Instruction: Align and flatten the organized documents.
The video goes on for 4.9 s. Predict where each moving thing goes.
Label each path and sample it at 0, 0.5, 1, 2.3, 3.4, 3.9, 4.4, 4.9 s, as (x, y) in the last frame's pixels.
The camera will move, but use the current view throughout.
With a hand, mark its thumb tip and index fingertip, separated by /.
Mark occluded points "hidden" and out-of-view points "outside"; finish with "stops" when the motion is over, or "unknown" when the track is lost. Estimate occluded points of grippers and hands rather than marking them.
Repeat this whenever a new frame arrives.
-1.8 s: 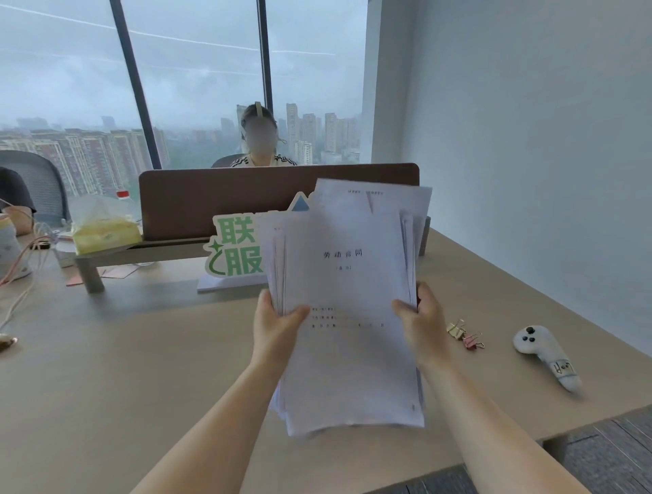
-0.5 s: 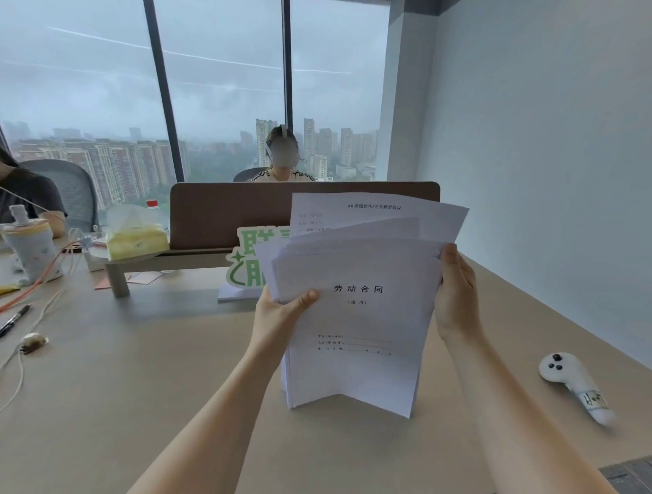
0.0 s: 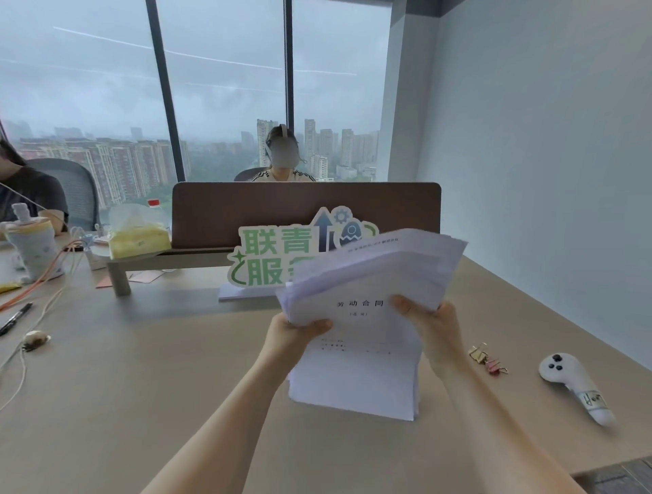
stack of white contract papers: (361, 326) (357, 279) (347, 288) (319, 326) (311, 352) (303, 353) (301, 349) (297, 327)
left hand: (332, 323)/(324, 313) (320, 296)/(313, 302) (315, 302)/(306, 295) (286, 291)/(276, 294) (298, 322)/(271, 317) (220, 331)/(215, 310) (243, 326)/(231, 314) (235, 305)/(229, 301)
right hand: (391, 300)/(392, 293) (392, 249)/(393, 243) (379, 299)/(377, 291) (400, 305)/(413, 289) (385, 349)/(391, 352) (386, 350)/(395, 349) (364, 345)/(367, 320) (368, 310)/(373, 292)

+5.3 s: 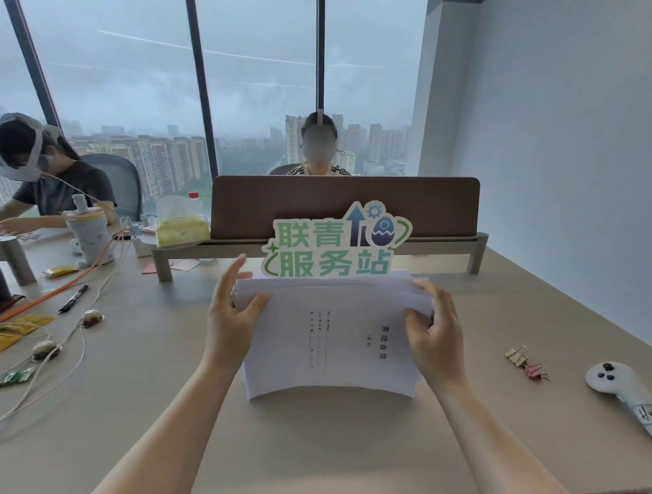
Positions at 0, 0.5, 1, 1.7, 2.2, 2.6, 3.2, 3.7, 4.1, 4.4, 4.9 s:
stack of white contract papers: (331, 338) (332, 340) (331, 342) (327, 344) (323, 344) (322, 347) (320, 341) (316, 325) (348, 299) (349, 297) (332, 308)
left hand: (265, 292)/(249, 259) (270, 303)/(263, 280) (271, 307)/(247, 271) (275, 343)/(271, 327) (272, 348)/(268, 330) (270, 368)/(268, 349) (273, 368)/(270, 355) (276, 354)/(269, 347) (311, 348)/(306, 340) (269, 304)/(266, 292) (307, 312)/(302, 318)
right hand: (411, 312)/(411, 279) (416, 306)/(417, 288) (416, 307)/(422, 281) (381, 342)/(381, 338) (373, 341)/(378, 334) (373, 353)/(375, 346) (367, 361)/(368, 348) (392, 345)/(389, 345) (378, 314)/(379, 304) (391, 296)/(383, 303) (370, 302)/(366, 317)

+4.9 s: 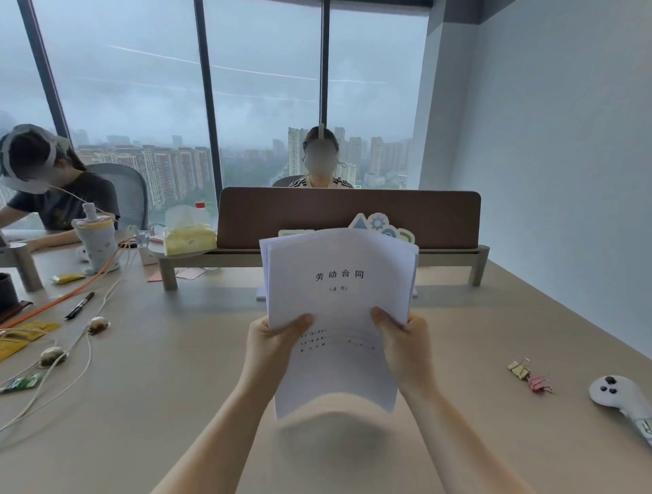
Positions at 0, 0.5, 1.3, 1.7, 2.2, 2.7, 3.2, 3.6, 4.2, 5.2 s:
stack of white contract papers: (338, 318) (340, 331) (339, 333) (338, 335) (339, 335) (334, 328) (335, 331) (333, 333) (336, 336) (338, 334)
left hand: (314, 321)/(310, 327) (295, 295)/(279, 263) (286, 269)/(292, 254) (284, 272)/(289, 250) (309, 296)/(307, 295) (310, 299)/(311, 304) (294, 291)/(265, 254) (289, 269)/(291, 253) (307, 292)/(306, 291) (314, 356)/(311, 351)
right hand: (375, 312)/(372, 326) (397, 284)/(415, 234) (402, 277)/(391, 257) (400, 277)/(391, 262) (373, 305)/(371, 304) (368, 308)/(370, 322) (387, 285)/(413, 233) (391, 282)/(387, 252) (374, 302)/(368, 308) (366, 339)/(363, 339)

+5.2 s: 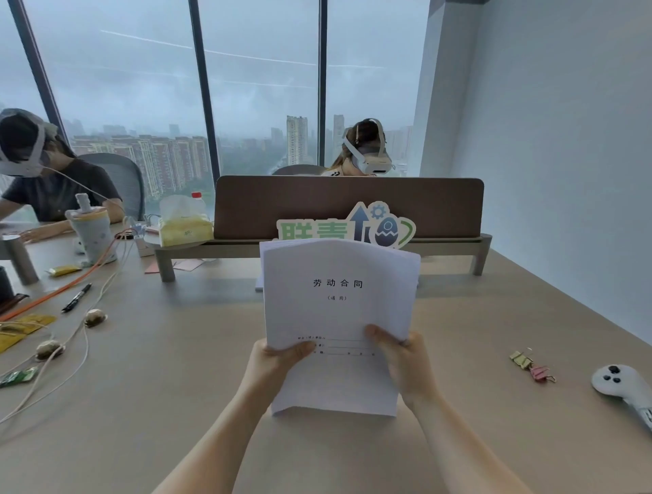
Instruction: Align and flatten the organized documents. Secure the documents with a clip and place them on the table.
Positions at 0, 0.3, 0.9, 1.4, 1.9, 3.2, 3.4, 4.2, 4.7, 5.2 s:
stack of white contract papers: (338, 326) (338, 324) (392, 338) (421, 383) (403, 395) (394, 401) stops
yellow binder clip: (522, 360) (522, 360) (522, 360) (522, 360) (522, 360) (522, 360) (517, 358) (439, 307) (356, 301) (349, 310)
left hand: (313, 348)/(311, 343) (315, 350)/(314, 347) (369, 355)/(366, 351) (375, 359)/(384, 368) (351, 332)/(361, 340) (344, 332)/(355, 334) stops
right hand: (367, 330)/(363, 330) (373, 333)/(369, 329) (439, 323)/(424, 316) (463, 366)/(449, 356) (444, 381)/(432, 372) (532, 352)/(535, 355) (533, 358)/(531, 367) (442, 308)/(443, 300) (358, 300)/(350, 288) (352, 305)/(340, 298)

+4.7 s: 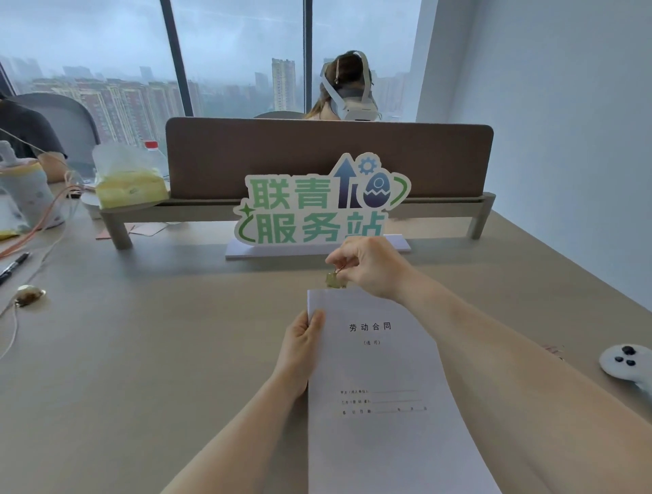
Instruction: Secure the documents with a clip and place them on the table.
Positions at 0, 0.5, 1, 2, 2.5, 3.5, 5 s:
yellow binder clip: (336, 279) (328, 289) (328, 297) (327, 297) (328, 298) (329, 298) (327, 304)
pink binder clip: (569, 368) (569, 368) (569, 368) (569, 368) (551, 358) (520, 342) (418, 300)
left hand: (324, 313)/(336, 321) (324, 314)/(338, 317) (325, 315)/(338, 317) (324, 316)/(336, 317) (324, 317)/(337, 317) (330, 322)/(337, 316) (331, 327)/(336, 323)
right hand: (340, 276)/(330, 261) (332, 281)/(318, 272) (329, 287)/(319, 280) (499, 319)/(488, 323) (558, 356)/(559, 361) (516, 331)/(510, 328) (414, 293)/(407, 288)

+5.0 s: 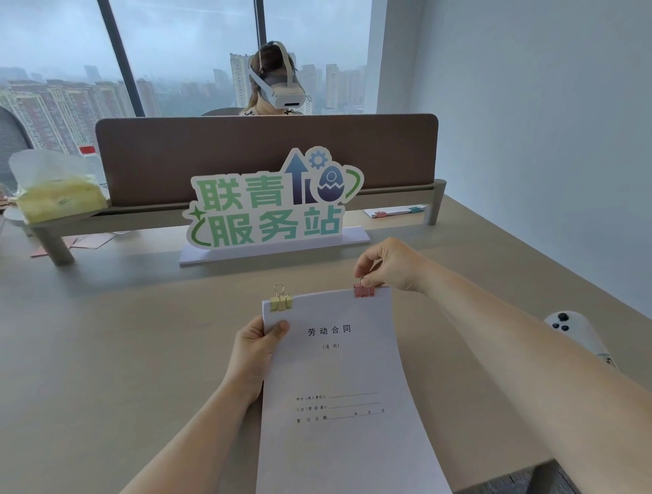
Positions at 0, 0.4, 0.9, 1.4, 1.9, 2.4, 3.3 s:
stack of white contract papers: (336, 391) (335, 391) (333, 389) (306, 384) (252, 394) (157, 365) (90, 364)
yellow binder clip: (280, 303) (278, 302) (277, 300) (241, 295) (178, 306) (108, 284) (52, 295)
pink binder clip: (364, 290) (365, 293) (366, 291) (331, 280) (270, 285) (190, 272) (128, 287)
left hand: (287, 326)/(292, 321) (285, 326)/(291, 319) (285, 324)/(290, 317) (251, 322)/(256, 316) (179, 341)/(194, 345) (80, 383)/(89, 390) (12, 368)/(21, 374)
right hand: (366, 284)/(359, 279) (365, 288)/(359, 282) (364, 278)/(366, 257) (359, 338)/(351, 343) (307, 342)/(304, 350) (224, 317)/(219, 333) (153, 330)/(160, 340)

